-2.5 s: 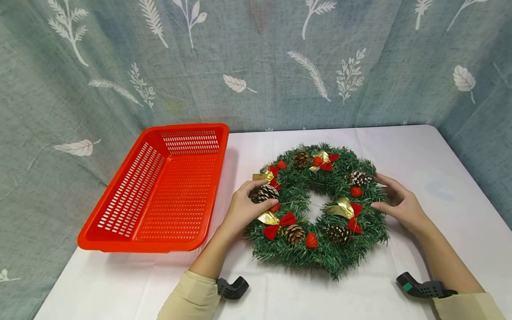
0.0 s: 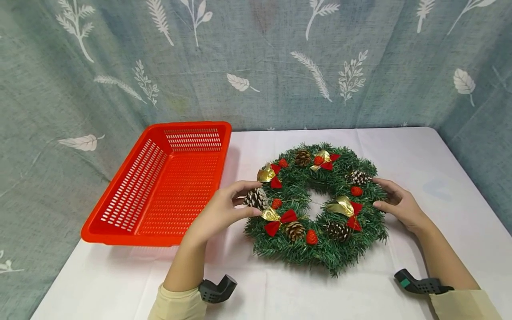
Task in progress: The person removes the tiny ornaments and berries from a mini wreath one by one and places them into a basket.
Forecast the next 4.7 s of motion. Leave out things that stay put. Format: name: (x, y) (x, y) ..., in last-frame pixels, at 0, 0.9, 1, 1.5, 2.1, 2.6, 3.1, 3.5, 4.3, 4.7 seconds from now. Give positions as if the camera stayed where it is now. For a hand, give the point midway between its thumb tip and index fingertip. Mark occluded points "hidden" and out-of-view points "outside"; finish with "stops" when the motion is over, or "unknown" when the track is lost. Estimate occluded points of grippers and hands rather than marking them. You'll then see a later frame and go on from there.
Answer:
white-tipped pinecone: (255, 198) (219, 194) (215, 193) (200, 191) (186, 203) (188, 212) (191, 218) stops
left hand: (253, 197) (216, 191) (212, 190) (195, 189) (183, 202) (185, 211) (186, 207) (192, 204) (224, 219) (242, 218)

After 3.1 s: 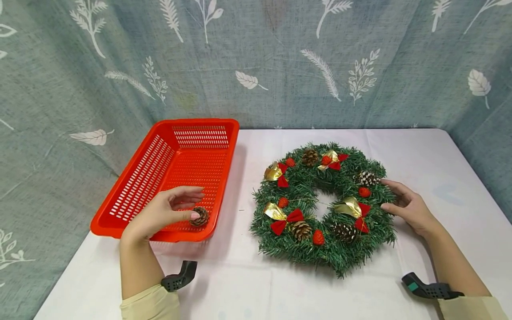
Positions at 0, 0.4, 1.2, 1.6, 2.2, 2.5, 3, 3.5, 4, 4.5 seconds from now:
left hand: (192, 203) (199, 201) (231, 217) (248, 216) (266, 214) (270, 206) (269, 200) (272, 202) (271, 199) (273, 204)

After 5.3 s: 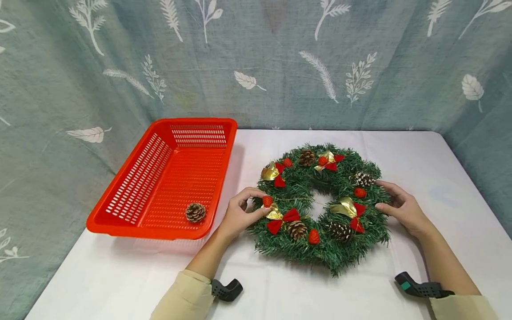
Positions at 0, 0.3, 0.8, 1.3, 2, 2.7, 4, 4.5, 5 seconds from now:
small red berry ornament: (267, 201) (263, 205) (269, 208) (271, 209) (236, 187) (197, 171) (180, 155) (181, 166) hidden
left hand: (259, 203) (254, 206) (259, 209) (261, 212) (226, 190) (188, 175) (171, 157) (173, 167) (173, 162)

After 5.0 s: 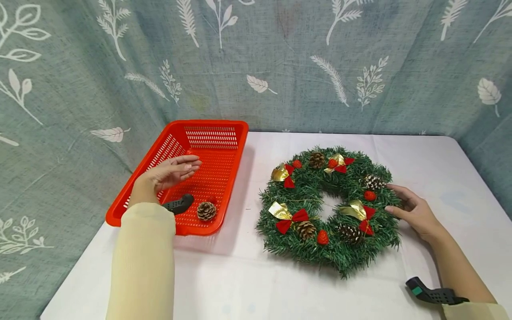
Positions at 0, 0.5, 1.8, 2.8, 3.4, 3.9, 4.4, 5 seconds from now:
gold-tipped brown pinecone: (306, 230) (306, 230) (306, 230) (306, 230) (306, 230) (306, 230) (305, 225) (306, 216)
left hand: (187, 162) (201, 151) (275, 150) (300, 197) (297, 218) (297, 225) (299, 227) (299, 217)

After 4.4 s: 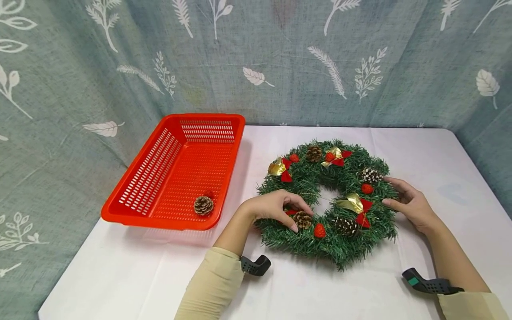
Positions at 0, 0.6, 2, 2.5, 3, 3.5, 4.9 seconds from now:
gold-tipped brown pinecone: (302, 220) (303, 211) (299, 174) (285, 165) (263, 154) (239, 149) (205, 165)
left hand: (296, 222) (296, 212) (292, 174) (279, 166) (257, 154) (235, 149) (201, 164)

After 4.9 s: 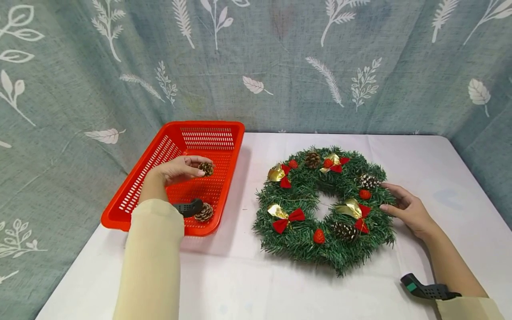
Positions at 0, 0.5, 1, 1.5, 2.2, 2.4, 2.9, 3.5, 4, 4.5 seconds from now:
gold-tipped brown pinecone: (206, 169) (208, 184) (206, 183) (194, 198) stops
left hand: (201, 169) (205, 182) (203, 182) (200, 178) (196, 170) (198, 167) (200, 163) (208, 152) (220, 147) (232, 147)

